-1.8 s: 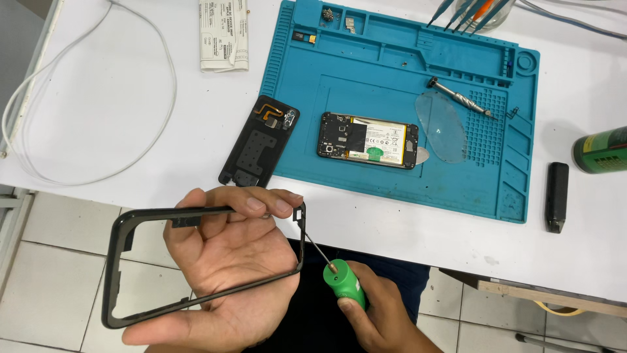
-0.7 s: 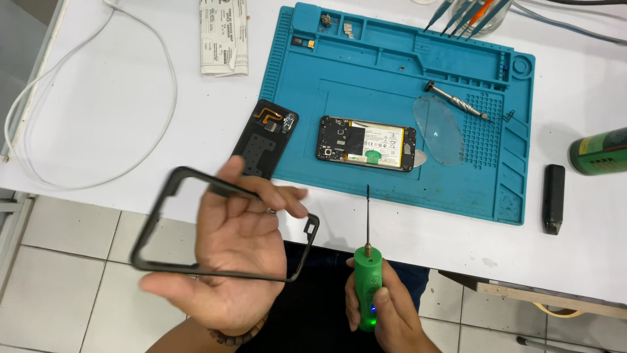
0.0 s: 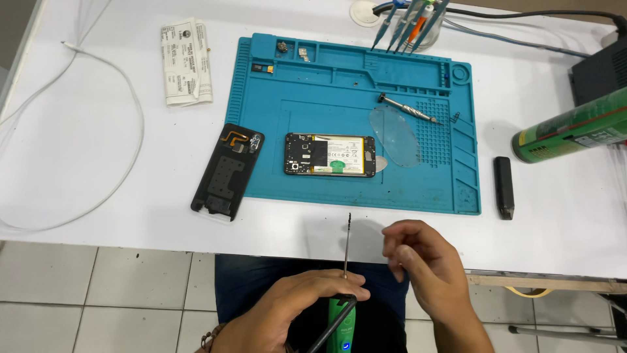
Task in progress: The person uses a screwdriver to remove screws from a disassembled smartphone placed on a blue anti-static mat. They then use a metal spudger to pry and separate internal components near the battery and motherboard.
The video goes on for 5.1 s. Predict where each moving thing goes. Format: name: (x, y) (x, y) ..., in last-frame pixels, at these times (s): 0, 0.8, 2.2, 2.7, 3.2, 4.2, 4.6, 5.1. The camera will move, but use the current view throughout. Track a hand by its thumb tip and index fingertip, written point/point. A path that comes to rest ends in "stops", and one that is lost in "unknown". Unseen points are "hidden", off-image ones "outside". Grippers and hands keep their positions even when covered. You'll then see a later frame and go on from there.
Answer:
black phone rim frame: (331, 329) (343, 323) (332, 315) (340, 302) (225, 188) (241, 120) (281, 56) (280, 55)
green rotary glue remover tool: (341, 326) (346, 323) (339, 337) (347, 328) (395, 269) (446, 211) (505, 81) (476, 75)
black phone back cover: (228, 172) (228, 172) (228, 172) (228, 172) (228, 172) (249, 122) (286, 55) (288, 53)
left hand: outside/(363, 294) (311, 348)/(370, 293) (297, 341)/(369, 288) (306, 326)/(374, 282) (225, 182)/(243, 157) (248, 152)/(226, 73) (268, 72)/(303, 13) (290, 87)/(298, 23)
right hand: (401, 246)/(386, 234) (370, 237)/(374, 243) (420, 300)/(433, 318) (405, 300)/(398, 297) (394, 277)/(378, 241) (431, 217)/(435, 197) (484, 95)/(513, 91) (456, 94)/(491, 86)

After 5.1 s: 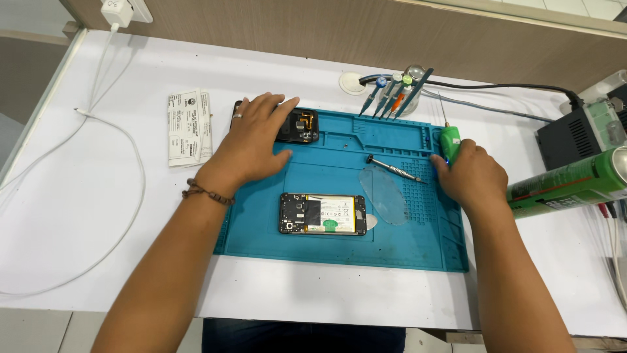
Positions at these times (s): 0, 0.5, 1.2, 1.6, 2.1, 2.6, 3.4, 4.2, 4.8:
silver precision screwdriver: (395, 170) (395, 170) (396, 152) (385, 150) (383, 165) (370, 165) (357, 163) (363, 164) (363, 164)
opened smartphone with exposed battery: (322, 214) (322, 214) (322, 214) (329, 215) (316, 196) (315, 200) stops
left hand: (285, 155)/(293, 102) (327, 150)/(328, 142) (325, 145)/(326, 143) (330, 235)/(349, 195) (313, 213)/(330, 177) (317, 219)/(330, 185) (318, 218)/(324, 188) (325, 220)/(328, 186) (326, 220)/(327, 186)
right hand: (436, 159)/(467, 152) (409, 163)/(417, 146) (398, 154)/(398, 150) (382, 151)/(406, 111) (379, 164)/(397, 135) (362, 163)/(377, 136) (351, 169)/(353, 149) (347, 172)/(366, 147) (347, 170)/(368, 146)

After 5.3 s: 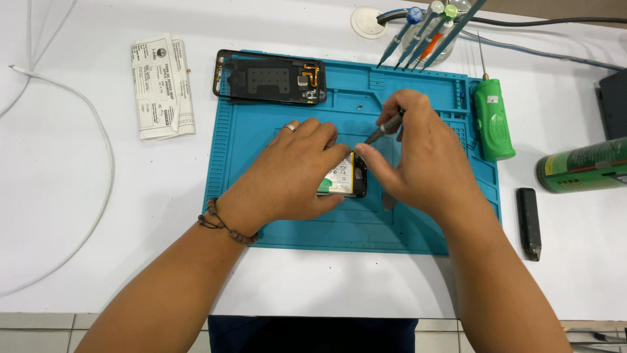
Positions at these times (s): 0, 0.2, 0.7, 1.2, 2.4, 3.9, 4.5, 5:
silver precision screwdriver: (384, 128) (384, 125) (384, 127) (386, 125) (410, 124) (405, 130) (389, 127) (392, 129)
left hand: (339, 200)/(341, 156) (342, 199)/(343, 157) (341, 200)/(342, 159) (343, 201)/(344, 159) (358, 153)/(358, 145) (354, 192)/(349, 151) (353, 199)/(353, 152) (354, 199)/(352, 152)
right hand: (360, 151)/(389, 111) (365, 130)/(389, 106) (364, 131)/(391, 109) (364, 129)/(393, 108) (397, 134)/(422, 106) (392, 134)/(412, 110) (374, 129)/(393, 111) (372, 132)/(399, 107)

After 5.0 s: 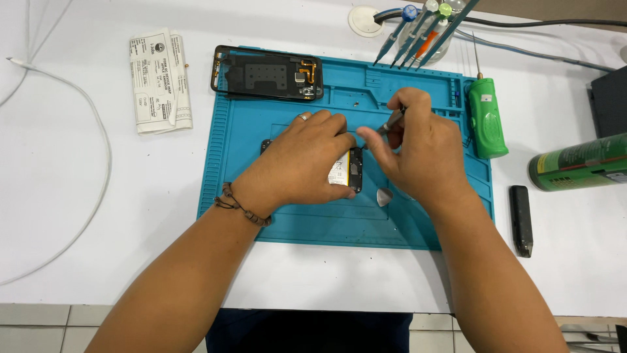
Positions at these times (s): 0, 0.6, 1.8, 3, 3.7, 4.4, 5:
silver precision screwdriver: (388, 126) (388, 125) (385, 130) (399, 133) (397, 135) stops
right hand: (369, 128)/(395, 104) (373, 126)/(395, 103) (367, 133)/(391, 113) (379, 130)/(410, 115) (371, 140)/(403, 122) (384, 140)/(403, 124) (392, 152)/(401, 129)

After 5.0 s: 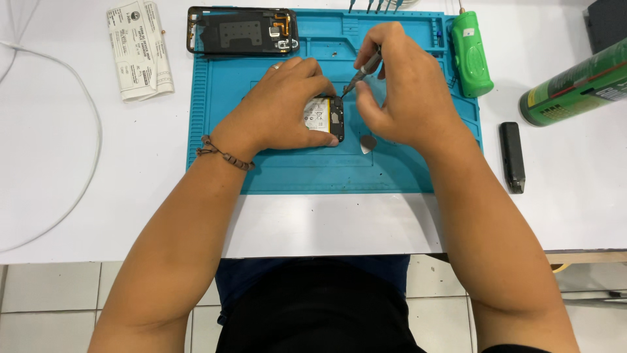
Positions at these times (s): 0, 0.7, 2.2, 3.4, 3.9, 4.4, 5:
silver precision screwdriver: (364, 71) (371, 65) (363, 74) (357, 78) stops
opened smartphone with exposed battery: (302, 118) (299, 118) (295, 116) (290, 118) stops
left hand: (337, 147)/(334, 97) (333, 101)/(334, 92) (330, 147)/(335, 97) (331, 147)/(319, 114) (331, 149)/(328, 105) (329, 145)/(327, 105) (329, 148)/(324, 108)
right hand: (362, 86)/(366, 58) (354, 69)/(376, 47) (349, 80)/(366, 57) (338, 93)/(363, 54) (348, 101)/(357, 64) (346, 100)/(350, 60) (336, 94)/(356, 56)

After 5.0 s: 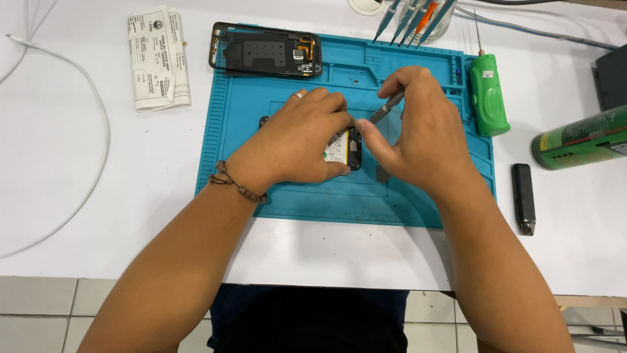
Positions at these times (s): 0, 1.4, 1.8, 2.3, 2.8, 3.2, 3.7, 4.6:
silver precision screwdriver: (382, 112) (381, 112) (385, 109) (385, 110) (388, 109) (405, 102) (420, 95) (388, 110)
left hand: (348, 175)/(346, 135) (350, 174)/(348, 141) (352, 175)/(351, 139) (351, 175)/(352, 136) (358, 168)/(356, 133) (361, 128)/(353, 133) (340, 69)/(337, 78) (338, 169)/(341, 124)
right hand: (363, 124)/(387, 90) (375, 122)/(385, 100) (371, 119)/(392, 101) (371, 119)/(391, 99) (376, 119)/(396, 99) (394, 107)/(422, 86) (405, 97)/(433, 83) (378, 115)/(394, 93)

